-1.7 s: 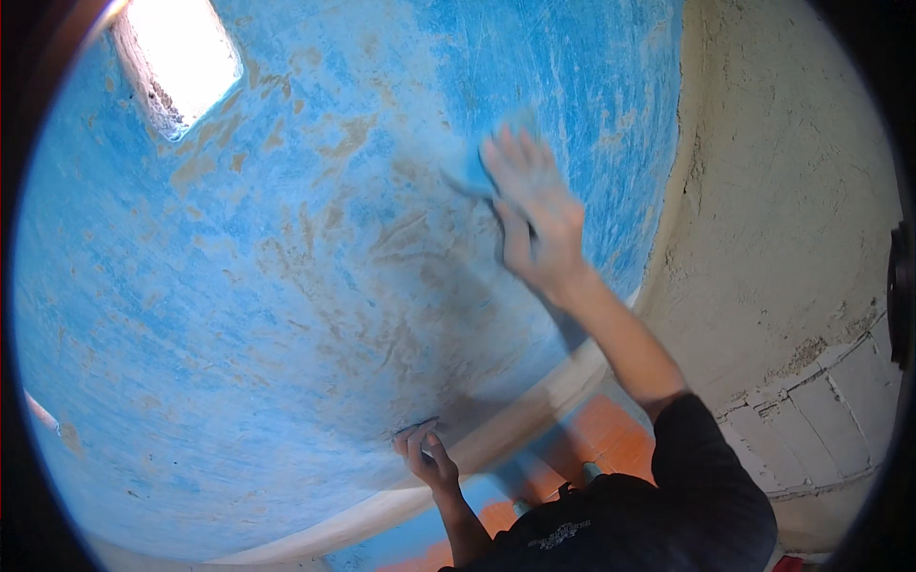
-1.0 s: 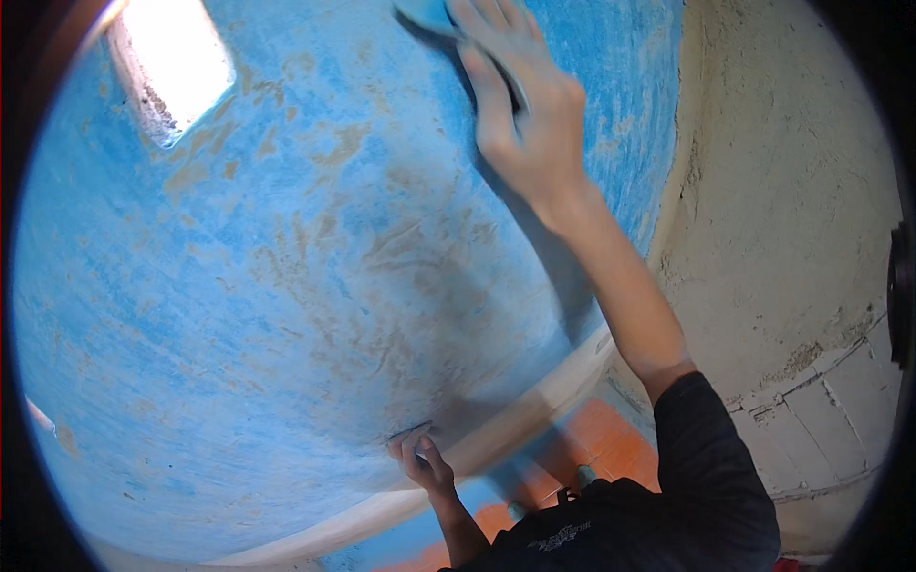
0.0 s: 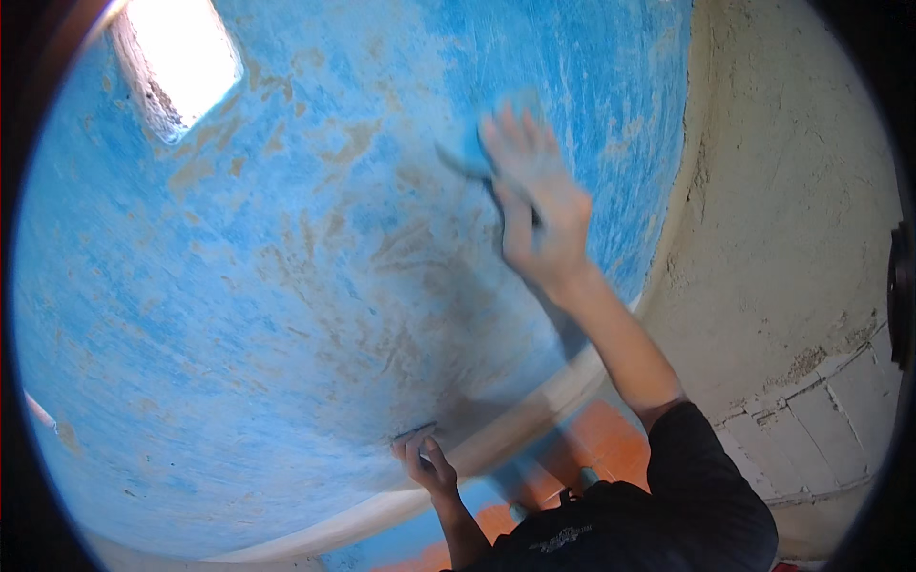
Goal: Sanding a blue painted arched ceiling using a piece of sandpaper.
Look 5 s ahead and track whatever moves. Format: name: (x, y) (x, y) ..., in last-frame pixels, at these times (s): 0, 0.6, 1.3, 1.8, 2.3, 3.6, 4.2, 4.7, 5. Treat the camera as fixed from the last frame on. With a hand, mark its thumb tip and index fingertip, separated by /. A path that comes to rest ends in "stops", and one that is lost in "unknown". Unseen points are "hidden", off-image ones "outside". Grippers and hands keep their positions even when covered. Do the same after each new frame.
blue-dusted sandpaper sheet: (492, 137) (496, 82) (496, 26) (496, 22) outside (525, 242) (520, 267) (542, 154) (512, 22)
right hand: (506, 168)/(489, 114) (521, 132)/(500, 79) (511, 100)/(492, 41) (514, 95)/(492, 41) (511, 77)/(491, 20) (518, 270)/(516, 235) (509, 299)/(514, 260) (520, 194)/(527, 142) (490, 95)/(492, 24)

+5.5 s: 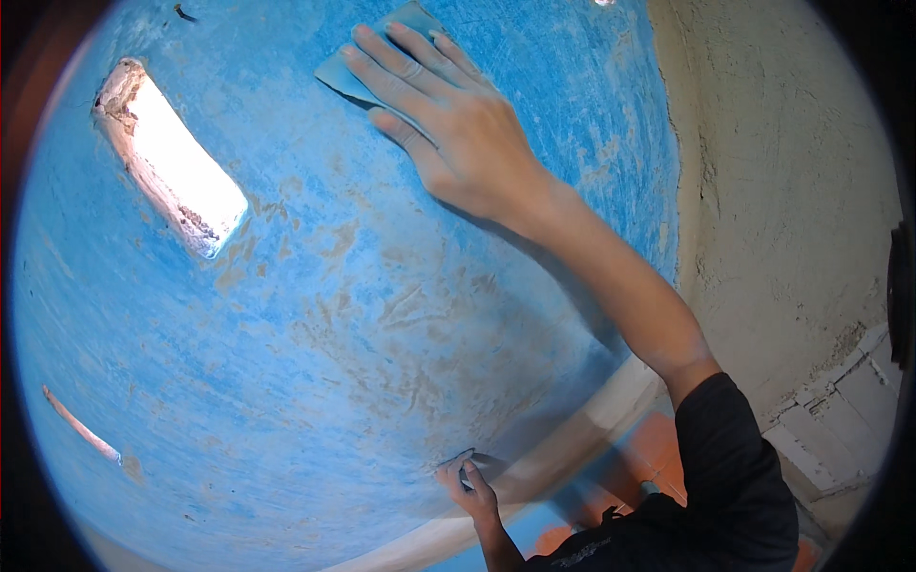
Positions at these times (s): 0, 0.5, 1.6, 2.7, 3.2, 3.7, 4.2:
blue-dusted sandpaper sheet: (384, 57) (386, 93) (398, 97) (496, 260) (487, 266) (491, 261) (456, 251)
left hand: (469, 465)/(469, 457) (467, 466)/(465, 459) (455, 459)/(451, 452) stops
right hand: (393, 133)/(361, 71) (401, 148)/(360, 93) (424, 132)/(379, 89) (494, 285)/(465, 253) (487, 285)/(461, 251) (491, 273)/(468, 238) (466, 279)/(441, 243)

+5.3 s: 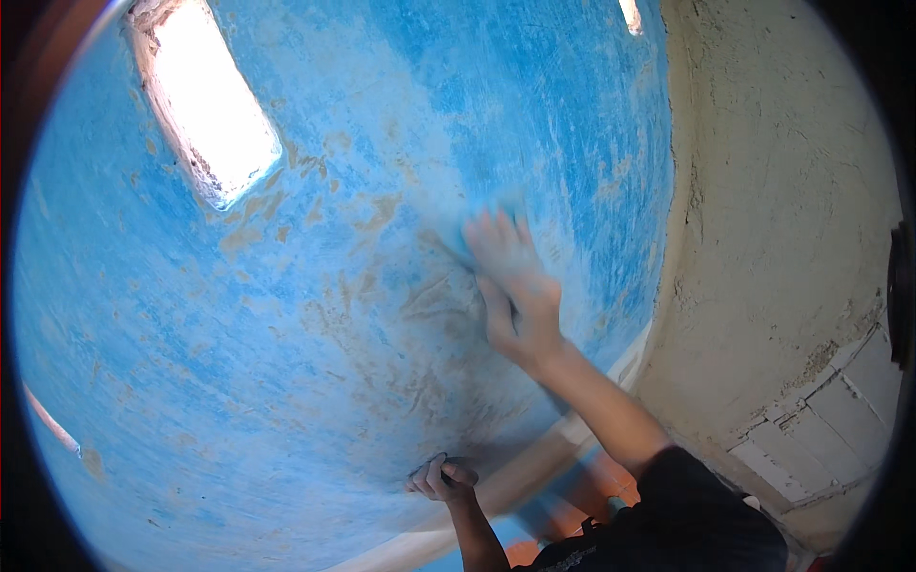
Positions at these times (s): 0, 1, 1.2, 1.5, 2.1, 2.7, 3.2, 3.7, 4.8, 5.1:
blue-dusted sandpaper sheet: (479, 236) (433, 193) (491, 262) (545, 340) (586, 340) (434, 69) (411, 13) (419, 63) (457, 57) (549, 193)
small metal scraper: (434, 465) (430, 468) (435, 464) (434, 465) (574, 371) (628, 305) (626, 305) (624, 304) (605, 317) (614, 307)
left hand: (445, 466)/(441, 459) (440, 467)/(437, 461) (445, 463)/(442, 456) (454, 470)/(448, 461) (608, 365)/(602, 348) (491, 109)/(462, 52) (480, 51)/(433, 6) (494, 96)/(446, 49) (517, 73)/(473, 26) (581, 215)/(559, 178)
right hand: (483, 273)/(470, 229) (440, 242)/(420, 195) (492, 292)/(472, 260) (559, 362)/(557, 332) (591, 359)/(575, 341) (606, 309)/(634, 279) unknown

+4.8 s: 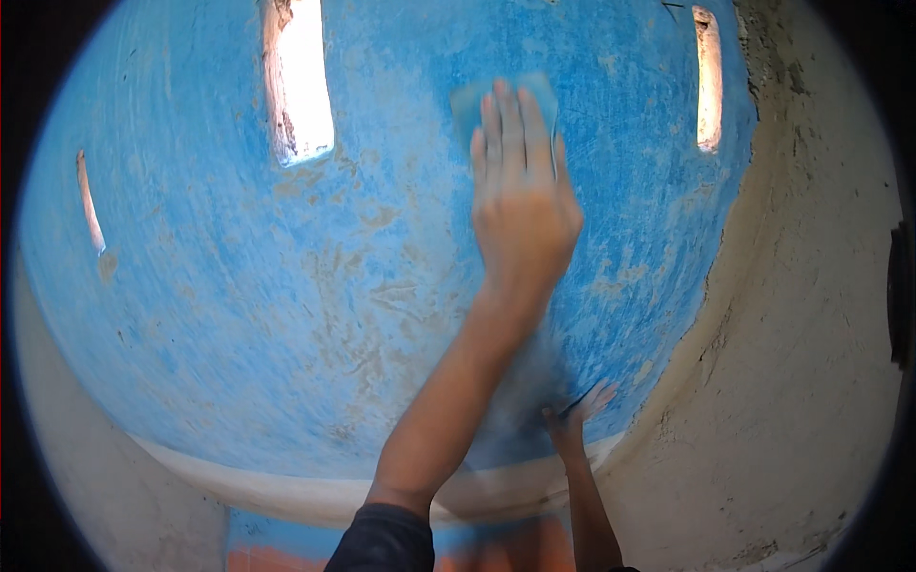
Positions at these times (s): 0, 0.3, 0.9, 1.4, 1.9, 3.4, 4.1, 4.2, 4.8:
blue-dusted sandpaper sheet: (505, 117) (546, 261) (534, 204) (532, 204) (531, 209) (501, 205) (479, 172) (494, 235) (502, 197)
left hand: (552, 148)/(528, 95) (568, 293)/(559, 251) (561, 241)/(549, 191) (561, 244)/(547, 193) (562, 246)/(548, 198) (533, 245)/(519, 196) (521, 218)/(502, 166) (526, 270)/(508, 223) (531, 244)/(519, 191)
right hand: (546, 405)/(604, 381) (550, 415)/(577, 381) (555, 405)/(577, 383) (552, 405)/(562, 386) (553, 402)/(611, 379) unknown

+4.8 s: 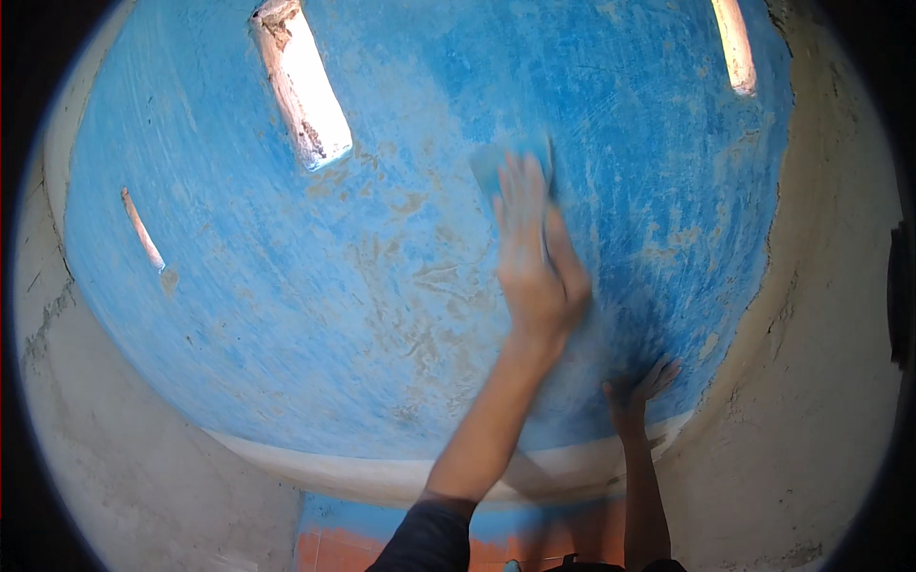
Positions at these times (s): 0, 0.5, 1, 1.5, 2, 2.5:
blue-dusted sandpaper sheet: (512, 172) (486, 141) (493, 156) (482, 127) (470, 93) (460, 63)
left hand: (550, 216)/(529, 163) (528, 186)/(505, 133) (528, 186)/(508, 136) (529, 169)/(502, 116) (520, 127)/(494, 76) (508, 99)/(485, 53)

